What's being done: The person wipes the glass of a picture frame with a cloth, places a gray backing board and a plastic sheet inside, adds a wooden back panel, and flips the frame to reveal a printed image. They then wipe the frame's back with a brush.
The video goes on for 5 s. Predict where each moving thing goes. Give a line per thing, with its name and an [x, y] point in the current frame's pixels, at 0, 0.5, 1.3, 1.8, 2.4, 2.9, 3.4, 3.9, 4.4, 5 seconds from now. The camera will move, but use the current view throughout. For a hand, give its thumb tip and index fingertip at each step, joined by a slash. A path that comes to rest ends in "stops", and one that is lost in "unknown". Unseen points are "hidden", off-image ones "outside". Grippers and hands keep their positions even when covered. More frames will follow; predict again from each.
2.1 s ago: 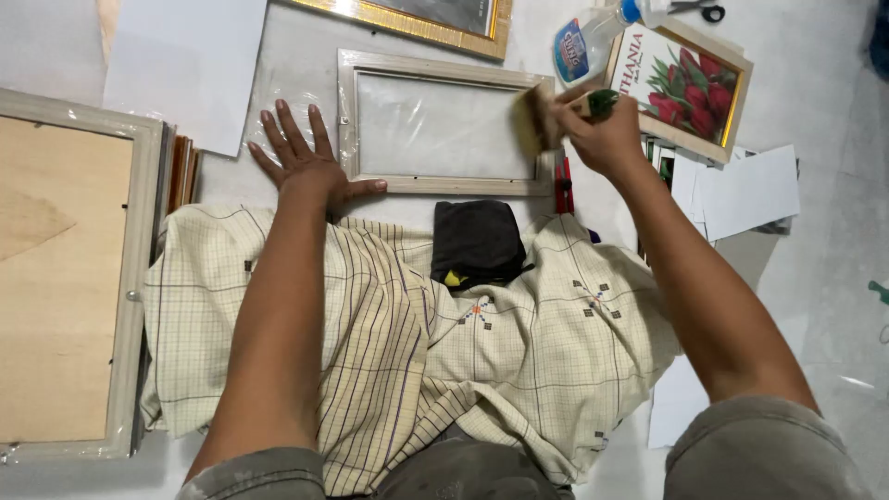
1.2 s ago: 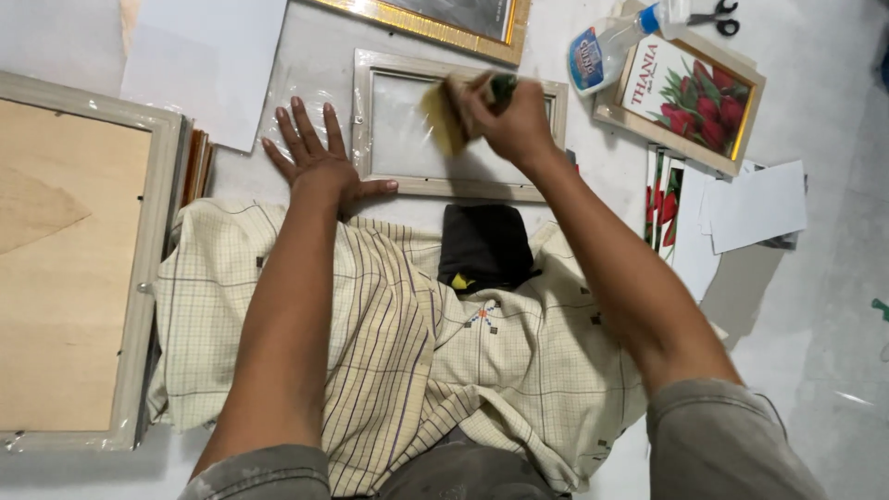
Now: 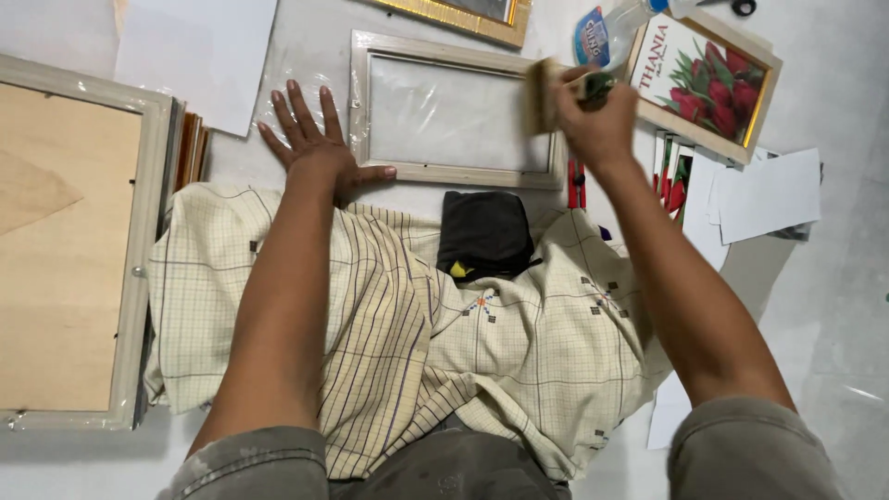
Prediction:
wide paintbrush with green-tipped handle: [563, 94] [597, 125] [663, 165] [649, 183] [618, 196] [631, 210] stops
yellow and dark gray cleaning cloth: [485, 236] [485, 236] [485, 236] [485, 236] [485, 236] [489, 224] [547, 224] [574, 220] [581, 147] [525, 120]
left hand: [393, 171]/[321, 91] [389, 171]/[316, 89] [380, 106]/[346, 101] [378, 99]/[309, 66] [476, 211]/[443, 188] [465, 213]/[441, 171] [180, 169]/[147, 217] [67, 239]/outside [554, 186]/[539, 148] [436, 92]/[444, 83]
right hand: [559, 87]/[559, 87] [597, 110]/[602, 98] [638, 162]/[629, 155] [622, 166]/[624, 161] [574, 179]/[595, 167] [510, 213]/[513, 207] [564, 180]/[553, 180] [584, 153]/[564, 155] [594, 98]/[583, 111] [585, 126]/[576, 108]

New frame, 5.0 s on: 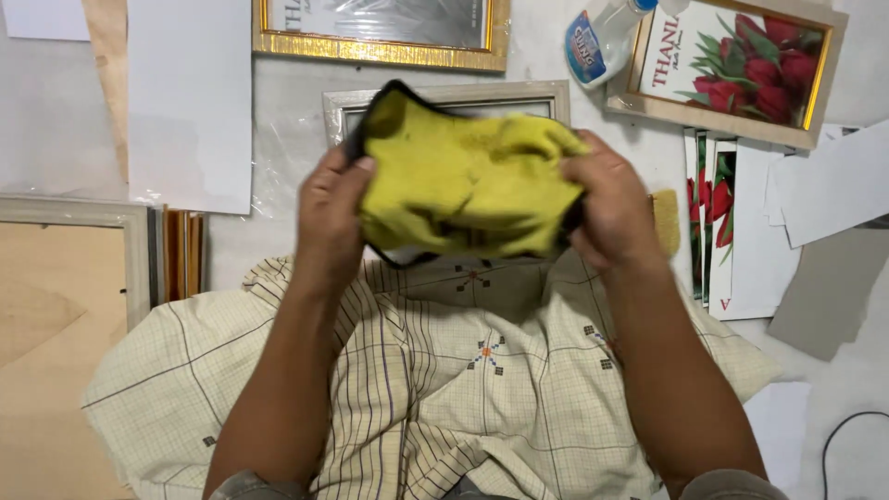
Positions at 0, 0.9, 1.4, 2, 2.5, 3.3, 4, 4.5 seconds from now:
yellow and dark gray cleaning cloth: [465, 178] [453, 181] [462, 180] [481, 233] [476, 237] [475, 240] [483, 264] [485, 255]
left hand: [363, 160]/[377, 145] [347, 169]/[352, 147] [380, 158]/[376, 171] [449, 230]/[449, 188] [437, 219]/[444, 174] [408, 202]/[445, 169] [452, 240]/[469, 228] [448, 242]/[453, 203]
right hand: [560, 161]/[551, 136] [568, 198]/[561, 179] [556, 156]/[550, 176] [525, 207]/[515, 187] [516, 211]/[507, 182] [506, 242]/[488, 209] [490, 263]/[464, 225] [485, 258]/[466, 230]

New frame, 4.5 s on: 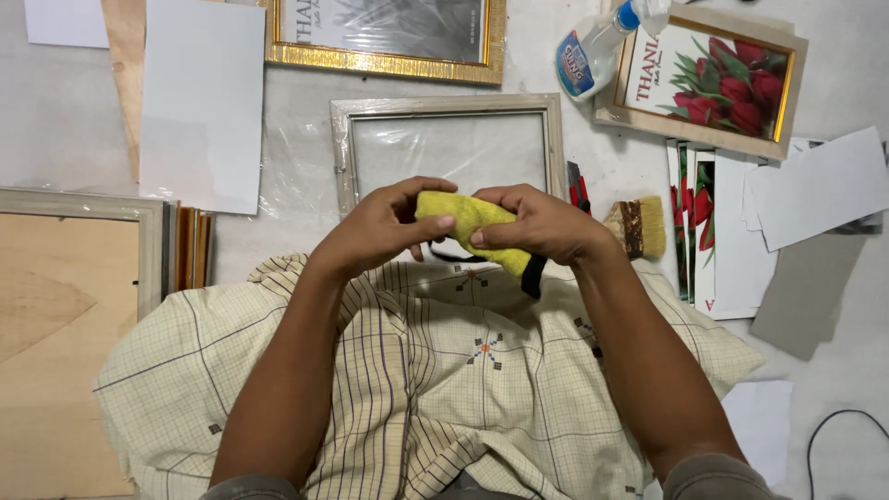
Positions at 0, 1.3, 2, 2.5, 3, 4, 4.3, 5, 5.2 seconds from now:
yellow and dark gray cleaning cloth: [479, 233] [376, 162] [397, 141] [396, 107] [422, 173] [448, 99] [470, 172] [480, 165] [479, 138]
left hand: [444, 224]/[447, 189] [490, 244]/[493, 221] [505, 258]/[505, 220] [519, 250]/[525, 191] [522, 249]/[528, 197] [505, 236]/[493, 222] [496, 235]/[490, 234] [517, 223]/[506, 206] [505, 224]/[499, 199]
right hand: [478, 240]/[459, 215] [390, 177]/[365, 159] [404, 150]/[396, 136] [394, 119]/[395, 103] [419, 180]/[432, 160] [450, 112]/[443, 89] [474, 178]/[475, 164] [486, 166]/[486, 157] [486, 143]/[486, 138]

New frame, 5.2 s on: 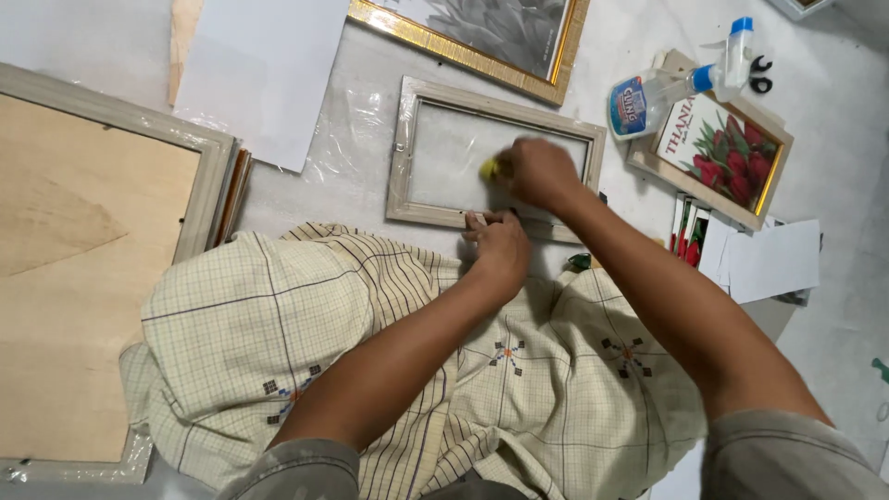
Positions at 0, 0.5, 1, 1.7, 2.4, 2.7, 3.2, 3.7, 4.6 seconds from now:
yellow and dark gray cleaning cloth: [496, 169] [508, 206] [527, 135] [552, 140] [565, 144] [563, 197] [575, 173] [573, 203] [523, 139]
right hand: [503, 176]/[502, 170] [518, 207]/[516, 201] [531, 138]/[534, 128] [554, 142]/[563, 138] [567, 141]/[574, 138] [560, 196]/[566, 195] [576, 148]/[582, 143] [559, 177]/[568, 177] [522, 147]/[526, 131]

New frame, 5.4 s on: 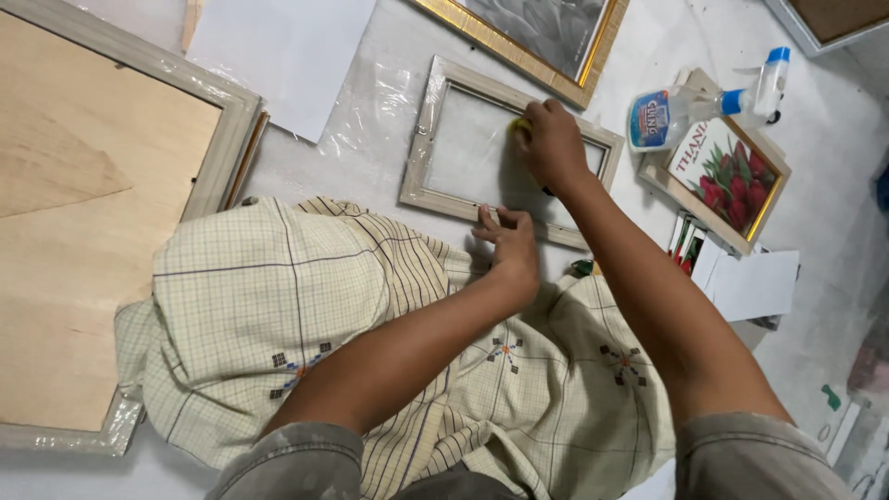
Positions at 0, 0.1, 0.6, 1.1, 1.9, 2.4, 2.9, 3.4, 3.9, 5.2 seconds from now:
yellow and dark gray cleaning cloth: [521, 131] [517, 128] [483, 139] [541, 170] [451, 116] [412, 76] [346, 124] [439, 94] [452, 116] [484, 134]
left hand: [492, 264]/[501, 224] [492, 258]/[503, 221] [543, 272]/[508, 234] [516, 229]/[503, 225] [437, 143]/[449, 92] [412, 69]/[405, 64] [398, 137]/[386, 151] [439, 95]/[429, 88] [453, 110]/[442, 100] [482, 130]/[477, 116]
right hand: [520, 132]/[527, 123] [517, 133]/[526, 119] [487, 152]/[486, 141] [532, 146]/[536, 131] [486, 214]/[484, 190] [468, 218]/[472, 189] [466, 219]/[472, 190] [466, 222]/[472, 195] [469, 221]/[473, 191] [456, 226]/[468, 199]

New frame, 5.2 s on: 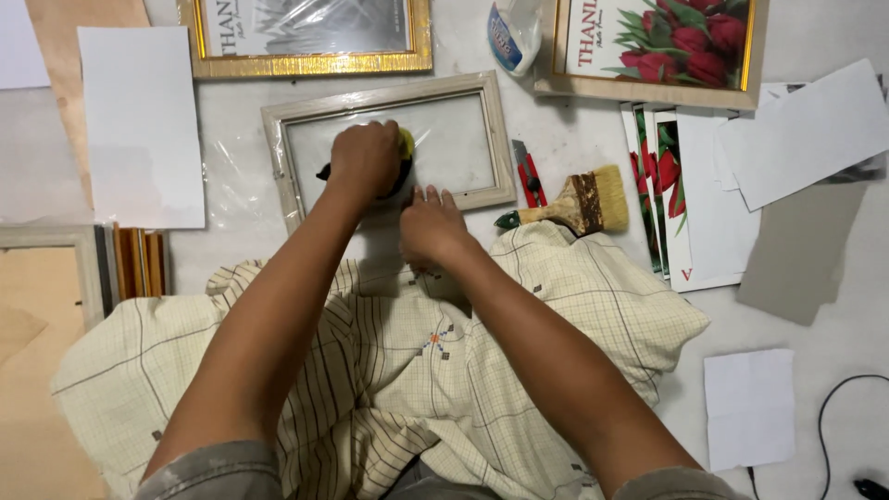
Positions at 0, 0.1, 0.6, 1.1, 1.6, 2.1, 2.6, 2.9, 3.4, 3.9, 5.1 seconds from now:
yellow and dark gray cleaning cloth: [396, 153] [401, 176] [414, 150] [441, 190] [455, 115] [476, 181] [443, 183] [345, 161] [437, 169] [435, 174] [354, 172]
left hand: [388, 151]/[382, 140] [394, 173]/[389, 163] [411, 148]/[400, 148] [434, 191]/[428, 182] [450, 116]/[443, 107] [480, 165]/[474, 163] [454, 169]/[440, 165] [338, 133]/[322, 134] [375, 251]/[348, 243] [366, 239]/[341, 240] [350, 218]/[257, 214]
right hand: [405, 249]/[417, 216] [406, 247]/[418, 219] [400, 246]/[416, 228] [401, 260]/[416, 249] [396, 259]/[406, 241] [391, 261]/[397, 237] [392, 267]/[405, 245] [390, 222]/[410, 183] [432, 130]/[440, 118] [443, 134]/[431, 132] [366, 189]/[353, 156]

